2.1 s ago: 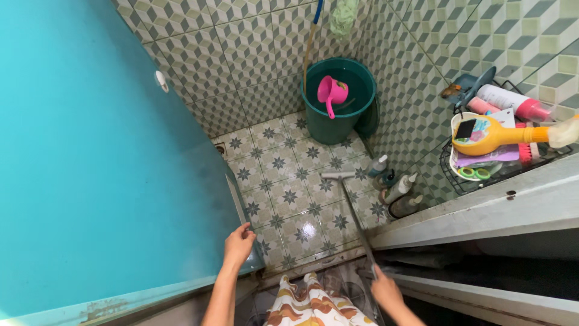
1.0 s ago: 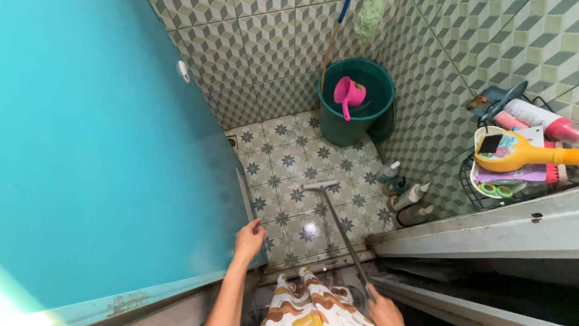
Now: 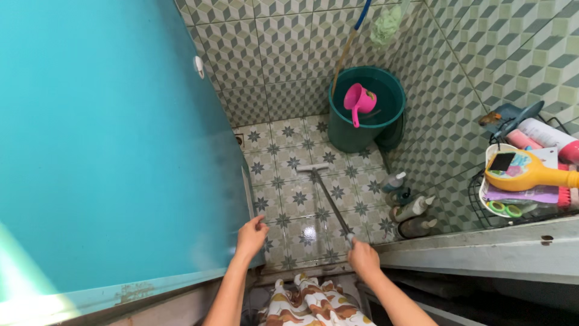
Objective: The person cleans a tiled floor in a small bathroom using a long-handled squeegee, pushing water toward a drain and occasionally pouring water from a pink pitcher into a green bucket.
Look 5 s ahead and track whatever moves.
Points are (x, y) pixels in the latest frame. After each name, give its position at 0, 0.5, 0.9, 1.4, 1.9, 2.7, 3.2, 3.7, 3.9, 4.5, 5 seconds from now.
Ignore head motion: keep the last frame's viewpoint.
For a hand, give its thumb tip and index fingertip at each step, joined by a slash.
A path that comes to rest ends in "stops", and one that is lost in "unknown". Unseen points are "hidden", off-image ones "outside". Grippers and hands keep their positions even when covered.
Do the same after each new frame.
long-handled grey squeegee: (333, 205) (328, 180) (328, 202) (329, 187) (329, 207) (323, 196) (332, 214) (316, 194) (321, 219) (310, 206) (302, 209)
right hand: (353, 251)/(353, 241) (343, 210)/(343, 205) (343, 237)/(344, 227) (343, 220)/(341, 212) (347, 251)/(345, 238) (341, 238)/(338, 225) (358, 266)/(354, 250) (335, 240)/(330, 222) (350, 276)/(344, 252) (330, 253)/(325, 235) (321, 256)/(317, 238)

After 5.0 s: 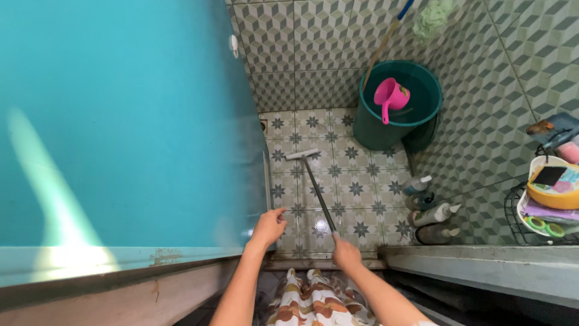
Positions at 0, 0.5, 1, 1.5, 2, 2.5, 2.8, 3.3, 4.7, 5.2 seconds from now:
long-handled grey squeegee: (321, 199) (336, 241) (327, 212) (357, 246) (363, 236) (378, 231) (377, 256) (392, 238) (387, 221) (372, 229)
right hand: (336, 248)/(333, 230) (369, 313)/(365, 286) (350, 262)/(349, 248) (382, 311)/(382, 294) (382, 296)/(382, 281) (384, 282)/(388, 270) (384, 323)/(390, 308) (393, 296)/(397, 286) (387, 266)/(393, 256) (380, 278)/(383, 267)

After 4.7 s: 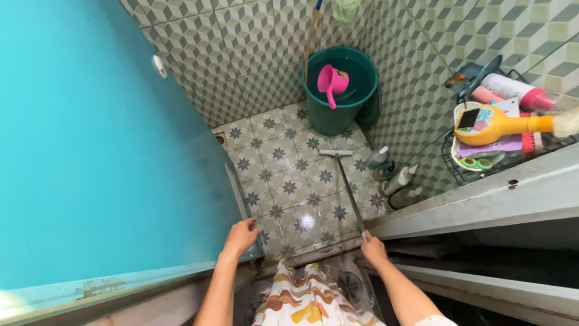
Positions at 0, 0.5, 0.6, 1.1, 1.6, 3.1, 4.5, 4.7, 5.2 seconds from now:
long-handled grey squeegee: (351, 196) (339, 206) (332, 192) (342, 249) (313, 211) (287, 203) (325, 174) (329, 182) (338, 177)
right hand: (360, 237)/(364, 227) (355, 250)/(357, 239) (349, 232)/(349, 221) (377, 296)/(374, 279) (343, 262)/(342, 247) (319, 242)/(315, 230) (344, 206)/(342, 197) (349, 213)/(348, 202) (349, 206)/(350, 197)

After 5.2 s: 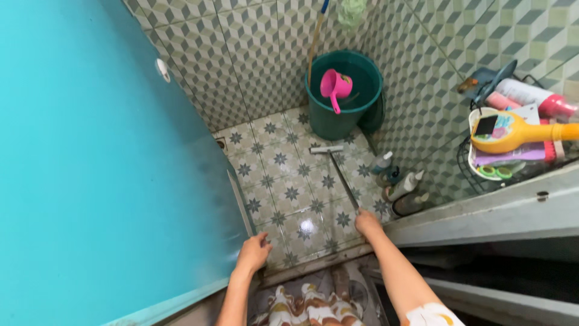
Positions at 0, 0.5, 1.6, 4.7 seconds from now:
long-handled grey squeegee: (345, 184) (341, 172) (325, 159) hidden
pink plastic pitcher with handle: (336, 85) (336, 85) (336, 85) (354, 81)
left hand: (270, 246)/(266, 234) (292, 230)/(288, 219) (316, 195)/(308, 187) unknown
right hand: (358, 214)/(358, 204) (344, 208)/(345, 202) (342, 155)/(343, 157) (379, 93)/(375, 92)

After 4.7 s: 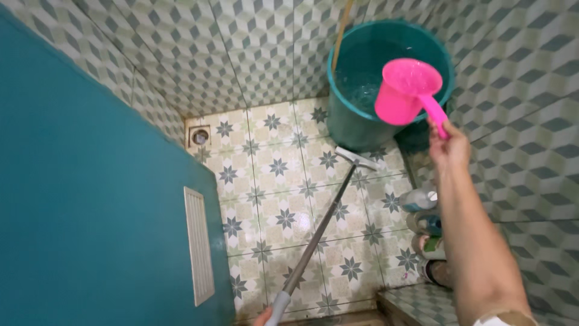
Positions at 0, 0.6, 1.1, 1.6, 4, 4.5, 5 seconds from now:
long-handled grey squeegee: hidden (311, 257) (303, 287) (278, 315) hidden hidden hidden
pink plastic pitcher with handle: (407, 91) (433, 221) (423, 271) (364, 257) (397, 90) (374, 88) (387, 95)
right hand: (446, 121)/(437, 116) (460, 212)/(455, 208) (437, 257)/(436, 248) (376, 247)/(375, 235) (394, 119)/(393, 109) (393, 110)/(398, 97) (437, 118)/(441, 105)

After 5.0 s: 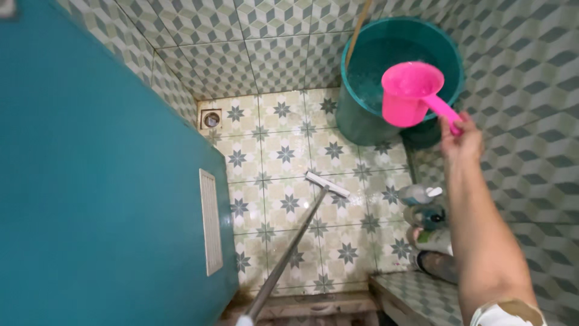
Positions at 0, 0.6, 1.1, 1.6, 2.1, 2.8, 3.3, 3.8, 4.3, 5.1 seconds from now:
long-handled grey squeegee: hidden (280, 291) (279, 318) outside outside outside outside outside outside outside
pink plastic pitcher with handle: (410, 93) (401, 218) (393, 229) (440, 290) outside outside (401, 314) (364, 264) (438, 312) (431, 206)
right hand: (458, 120)/(463, 108) (445, 227)/(442, 212) (448, 258)/(449, 240) (481, 307)/(477, 288) outside/(447, 323) outside (426, 319)/(419, 295) (419, 272)/(416, 249) (465, 304)/(462, 285) (464, 219)/(464, 203)

